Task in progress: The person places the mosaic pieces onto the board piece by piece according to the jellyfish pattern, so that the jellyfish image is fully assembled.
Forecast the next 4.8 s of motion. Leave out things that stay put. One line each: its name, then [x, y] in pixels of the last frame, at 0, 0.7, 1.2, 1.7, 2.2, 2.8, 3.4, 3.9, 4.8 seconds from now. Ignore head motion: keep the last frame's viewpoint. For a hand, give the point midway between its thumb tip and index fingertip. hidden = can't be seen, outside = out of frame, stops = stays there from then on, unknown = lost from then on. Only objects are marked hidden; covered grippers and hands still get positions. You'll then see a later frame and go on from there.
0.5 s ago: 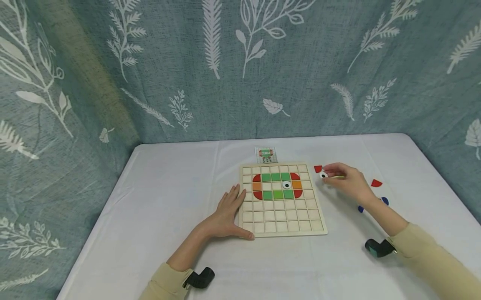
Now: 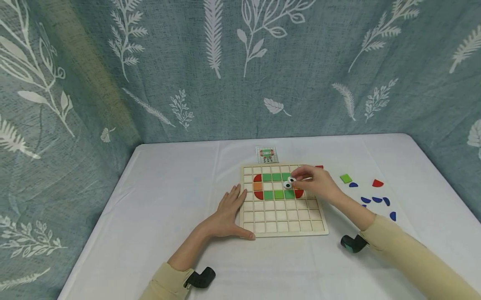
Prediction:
white eye tile: [291, 181] [271, 186] stops
light green square tile: [346, 178] [346, 178] [346, 178] [346, 178] [346, 178] [346, 178] [345, 178] [339, 179] [299, 191]
right hand: [280, 179] [259, 187] [257, 185] [271, 180] [309, 177] [337, 177] [332, 176] [328, 177] [289, 190]

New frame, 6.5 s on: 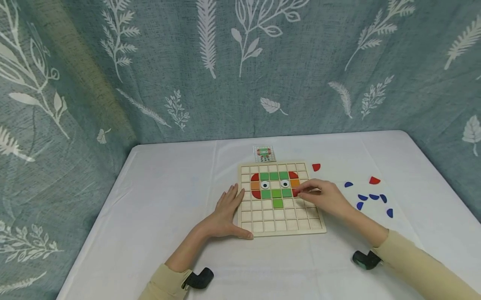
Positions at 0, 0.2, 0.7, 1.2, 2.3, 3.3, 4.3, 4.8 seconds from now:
red quarter-circle tile: [316, 167] [316, 167] [316, 167] [316, 166] [316, 168] [290, 202] stops
right hand: [286, 191] [298, 183] [310, 170] [303, 164] [303, 167] [277, 201] [276, 202] [296, 190]

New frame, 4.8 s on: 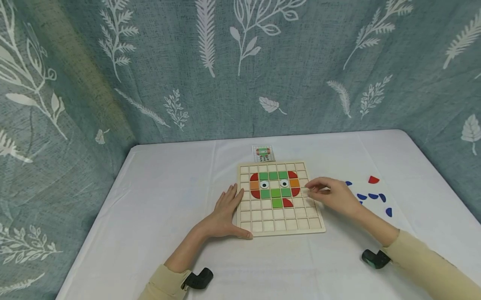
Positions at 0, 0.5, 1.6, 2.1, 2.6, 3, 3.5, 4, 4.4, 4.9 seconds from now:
red quarter-circle tile: [374, 180] [374, 180] [364, 178] [365, 182] [361, 181] [359, 181] [331, 180] [295, 193] [273, 203] [265, 205]
right hand: [296, 189] [343, 177] [354, 179] [351, 178] [349, 181] [346, 179] [321, 178] [286, 193] [266, 205] [256, 206]

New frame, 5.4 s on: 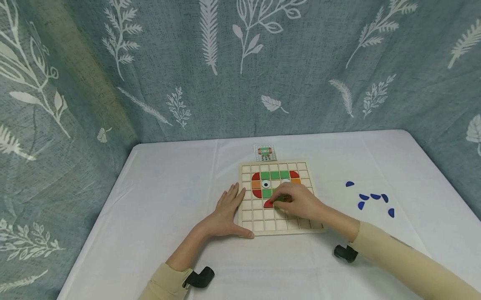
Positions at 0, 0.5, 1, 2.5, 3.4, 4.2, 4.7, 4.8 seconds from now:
blue semicircle tile: [349, 183] [349, 183] hidden [345, 184] [295, 210] stops
right hand: [262, 201] [287, 194] [321, 187] [335, 184] [285, 211] stops

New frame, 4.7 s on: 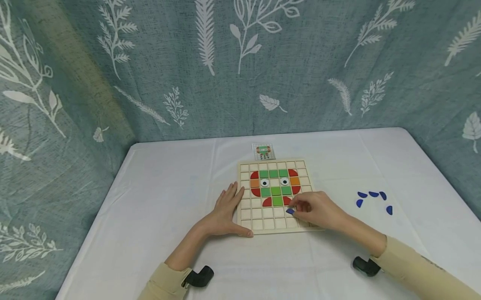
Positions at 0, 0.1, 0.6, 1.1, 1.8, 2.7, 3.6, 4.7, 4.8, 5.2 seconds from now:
blue semicircle tile: [359, 203] [359, 203] [359, 203] [359, 203] [359, 203] [359, 203] [359, 203] [351, 201] stops
right hand: [280, 210] [280, 211] [281, 211] [278, 211] [279, 209] [280, 211] [286, 204] [338, 201] stops

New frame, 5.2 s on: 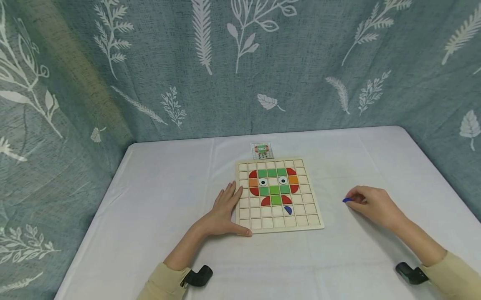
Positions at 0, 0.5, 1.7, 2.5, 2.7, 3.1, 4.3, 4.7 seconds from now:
blue semicircle tile: [346, 200] [336, 201] [290, 220] stops
blue semicircle tile: [360, 193] [360, 193] [360, 193] [360, 193] [360, 193] hidden [349, 194] [341, 193]
right hand: [334, 200] [325, 199] [281, 217] [284, 213] [296, 203] [341, 188] [333, 193] [326, 192]

